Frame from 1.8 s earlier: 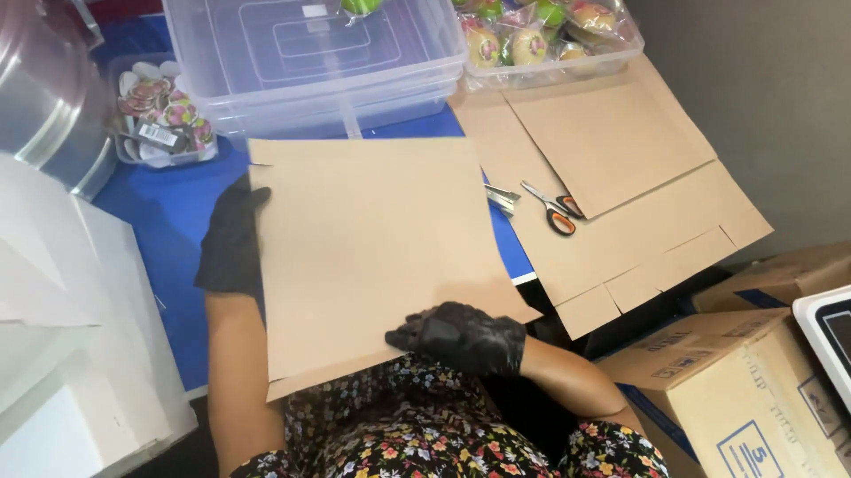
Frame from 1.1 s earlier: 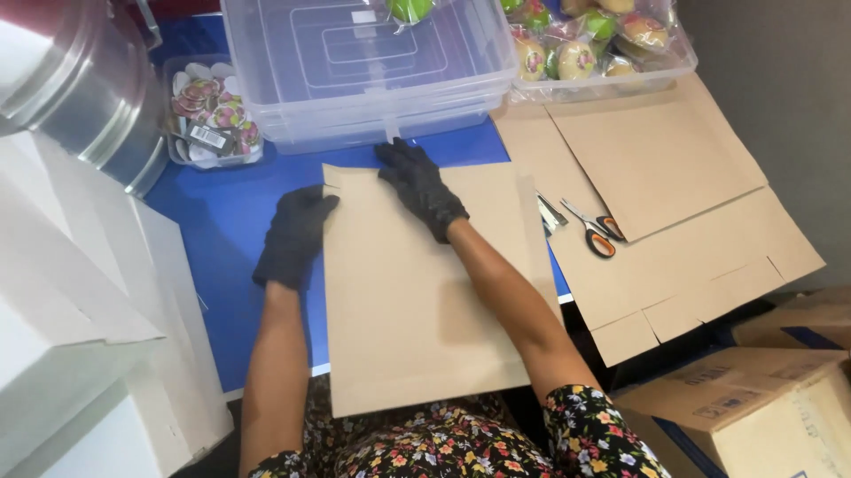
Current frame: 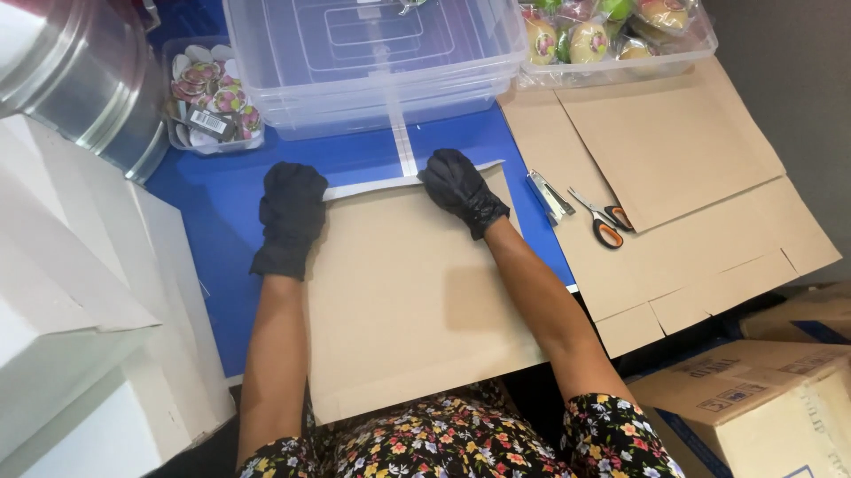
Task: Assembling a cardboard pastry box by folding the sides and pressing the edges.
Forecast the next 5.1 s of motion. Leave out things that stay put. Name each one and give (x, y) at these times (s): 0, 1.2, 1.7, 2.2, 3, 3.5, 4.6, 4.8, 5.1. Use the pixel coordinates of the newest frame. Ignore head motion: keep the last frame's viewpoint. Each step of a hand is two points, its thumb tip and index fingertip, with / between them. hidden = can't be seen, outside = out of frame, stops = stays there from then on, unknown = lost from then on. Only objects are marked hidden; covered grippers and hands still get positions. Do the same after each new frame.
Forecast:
left hand: (315, 205)/(317, 197) (401, 179)/(396, 173) (400, 179)/(393, 173) (398, 176)/(393, 172) (395, 176)/(392, 169) (391, 175)/(385, 166) (298, 168)/(281, 169) (294, 167)/(284, 171) (286, 195)/(271, 183)
right hand: (420, 178)/(427, 171) (488, 158)/(491, 143) (487, 157)/(494, 144) (487, 154)/(494, 142) (480, 163)/(485, 155) (470, 167)/(473, 158) (467, 161)/(469, 154) stops

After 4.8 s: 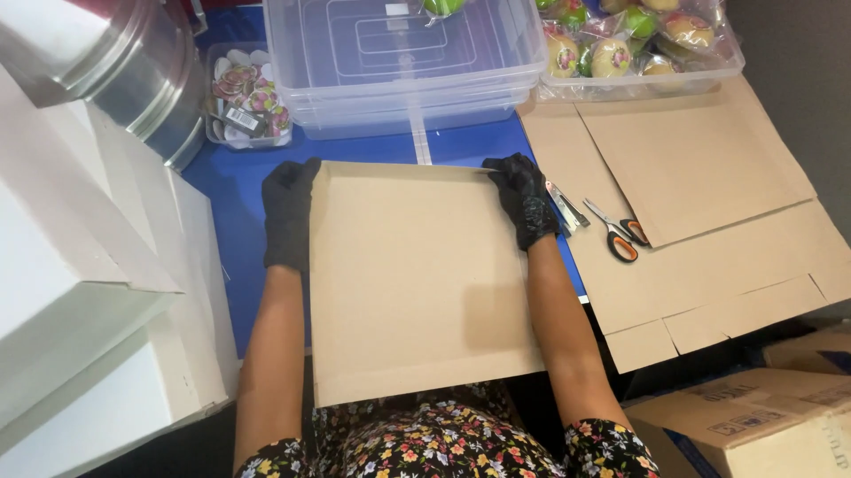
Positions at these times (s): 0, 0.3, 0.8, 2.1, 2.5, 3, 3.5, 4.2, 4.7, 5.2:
left hand: (318, 169)/(308, 172) (308, 195)/(295, 183) (313, 190)/(309, 165) (323, 208)/(333, 197) (332, 213)/(338, 206) (406, 216)/(387, 177) (420, 224)/(384, 180) (416, 218)/(396, 177) (409, 231)/(356, 179) (401, 225)/(359, 180)
right hand: (483, 172)/(488, 164) (483, 172)/(483, 163) (483, 174)/(485, 165) (471, 175)/(473, 177) (477, 188)/(467, 179) (443, 198)/(445, 170) (423, 208)/(419, 175) (412, 211)/(408, 176) (426, 203)/(466, 167) (383, 211)/(388, 175)

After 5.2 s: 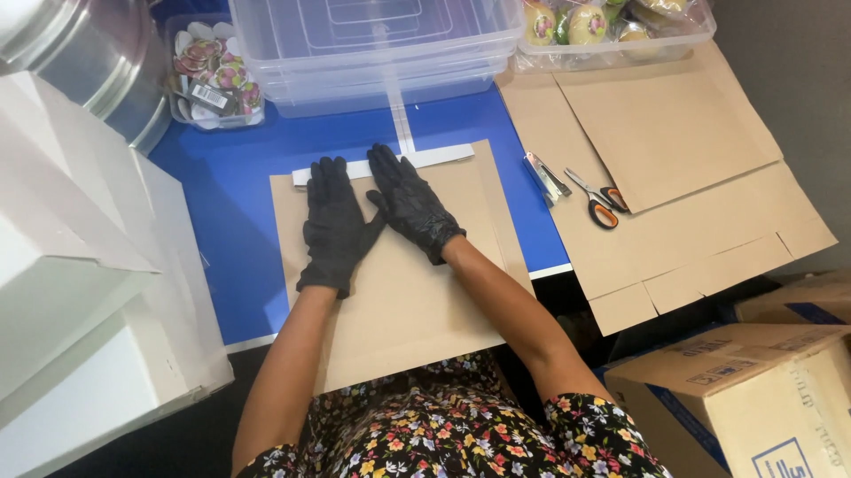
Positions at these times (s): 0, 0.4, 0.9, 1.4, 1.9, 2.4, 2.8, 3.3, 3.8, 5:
square brown cardboard box blank with white underside: (402, 259) (404, 261) (405, 259) (411, 263) (415, 263) (414, 265) (410, 261) (409, 258) (402, 257) (419, 271)
left hand: (385, 205)/(339, 159) (314, 201)/(313, 167) (302, 185)/(300, 169) (316, 174)/(304, 160) (308, 165)/(304, 157) (310, 175)/(304, 157) (302, 176)/(292, 159) (300, 183)/(292, 164) (300, 191)/(292, 177) (328, 173)/(331, 159)
right hand: (366, 191)/(369, 154) (371, 192)/(378, 153) (371, 192)/(377, 153) (377, 162)/(373, 165) (323, 176)/(326, 157) (307, 177)/(303, 154) (452, 142)/(442, 112) (479, 130)/(482, 123) (458, 158)/(459, 147) (398, 170)/(388, 151)

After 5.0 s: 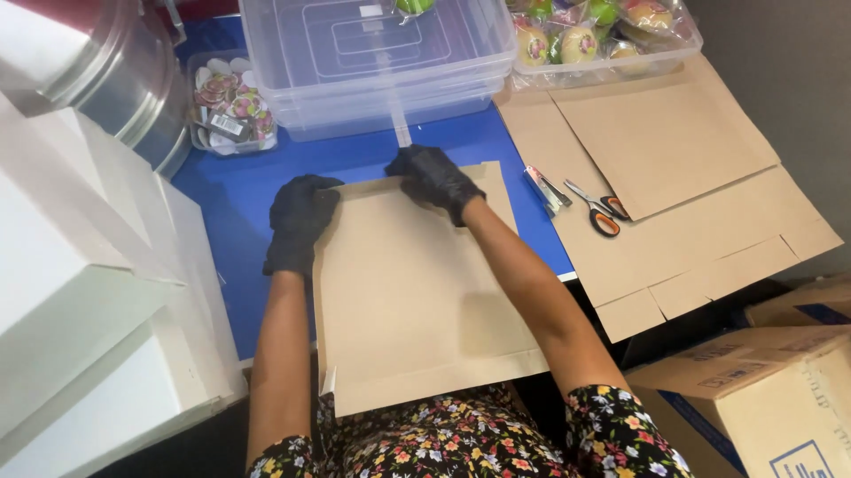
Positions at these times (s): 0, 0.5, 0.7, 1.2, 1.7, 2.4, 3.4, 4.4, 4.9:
square brown cardboard box blank with white underside: (423, 283) (426, 297) (425, 298) (423, 312) (415, 294) (416, 261) stops
left hand: (333, 191)/(336, 178) (336, 201)/(338, 190) (335, 203)/(337, 192) (367, 235)/(368, 212) (401, 219)/(383, 191) (387, 190)/(378, 166) (380, 189)/(357, 165) (369, 194)/(341, 169) (372, 200)/(361, 169)
right hand: (400, 187)/(390, 168) (425, 203)/(419, 183) (420, 208)/(417, 185) (418, 222)/(406, 202) (406, 212)/(399, 189) (407, 185)/(396, 163) (409, 190)/(412, 156) (412, 186)/(443, 148) (399, 196)/(401, 160)

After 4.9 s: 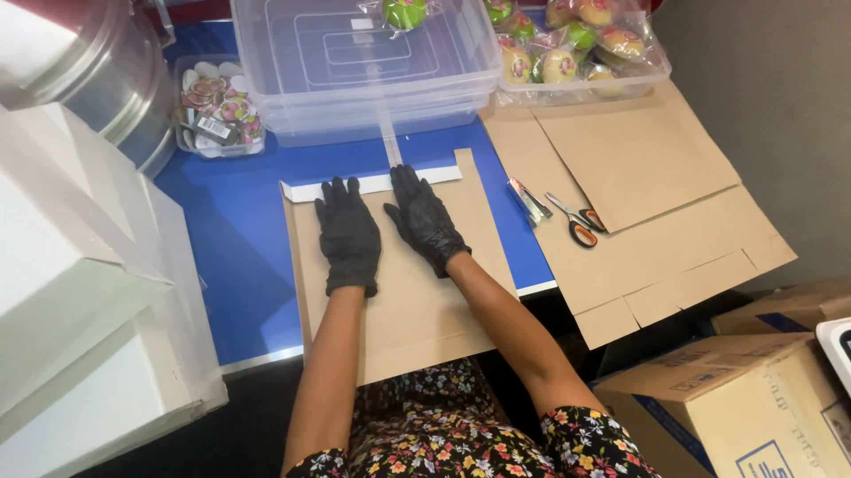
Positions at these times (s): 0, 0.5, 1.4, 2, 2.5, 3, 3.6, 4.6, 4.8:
square brown cardboard box blank with white underside: (399, 270) (403, 270) (377, 279) (379, 268) (380, 269) (379, 268) (391, 273) (392, 279) (378, 284)
left hand: (359, 208)/(349, 178) (365, 207)/(342, 179) (406, 199)/(390, 178) (424, 206)/(404, 178) (420, 209)/(407, 180) (419, 211)/(404, 180) (378, 207)/(330, 175) (343, 201)/(324, 200) (345, 189)/(321, 195)
right hand: (386, 204)/(389, 170) (368, 211)/(362, 179) (434, 178)/(416, 155) (449, 165)/(438, 156) (438, 173)/(440, 171) (437, 159)/(441, 149) (433, 185)/(415, 166) (449, 157)/(453, 159) (423, 162)/(430, 157)

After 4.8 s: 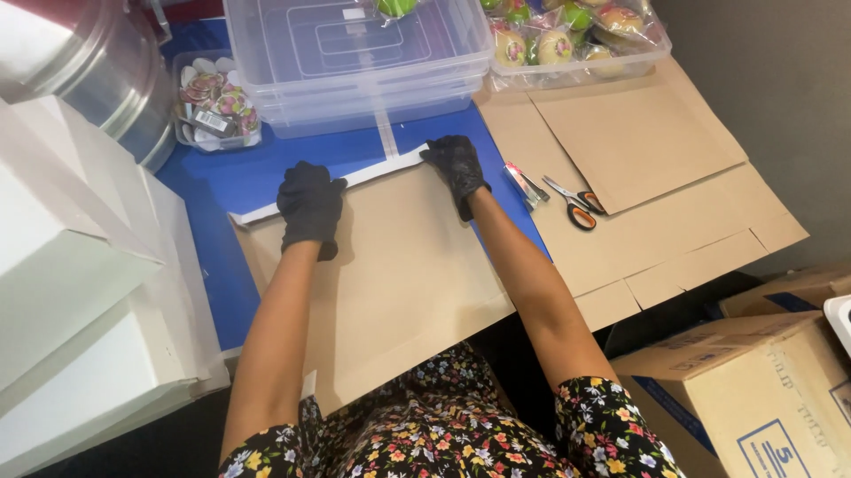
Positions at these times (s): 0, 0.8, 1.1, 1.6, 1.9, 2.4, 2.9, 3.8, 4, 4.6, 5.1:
square brown cardboard box blank with white underside: (379, 272) (381, 254) (405, 263) (397, 267) (392, 267) (390, 267) (395, 267) (402, 261) stops
left hand: (342, 178)/(320, 185) (293, 144)/(277, 139) (307, 189)/(293, 178) (303, 198)/(291, 180) (298, 197)/(290, 175) (294, 191)/(285, 174) (304, 195)/(292, 180) (294, 183)/(283, 172) (294, 187)/(284, 177) (294, 186)/(283, 177) (304, 188)/(292, 173)
right hand: (420, 149)/(428, 144) (425, 175)/(427, 146) (431, 173)/(429, 156) (460, 161)/(461, 142) (461, 166)/(462, 154) (454, 163)/(460, 145) (448, 167)/(449, 141) (451, 150)/(460, 138) (452, 161)/(460, 144) (448, 133)/(450, 126) (425, 154)/(419, 131)

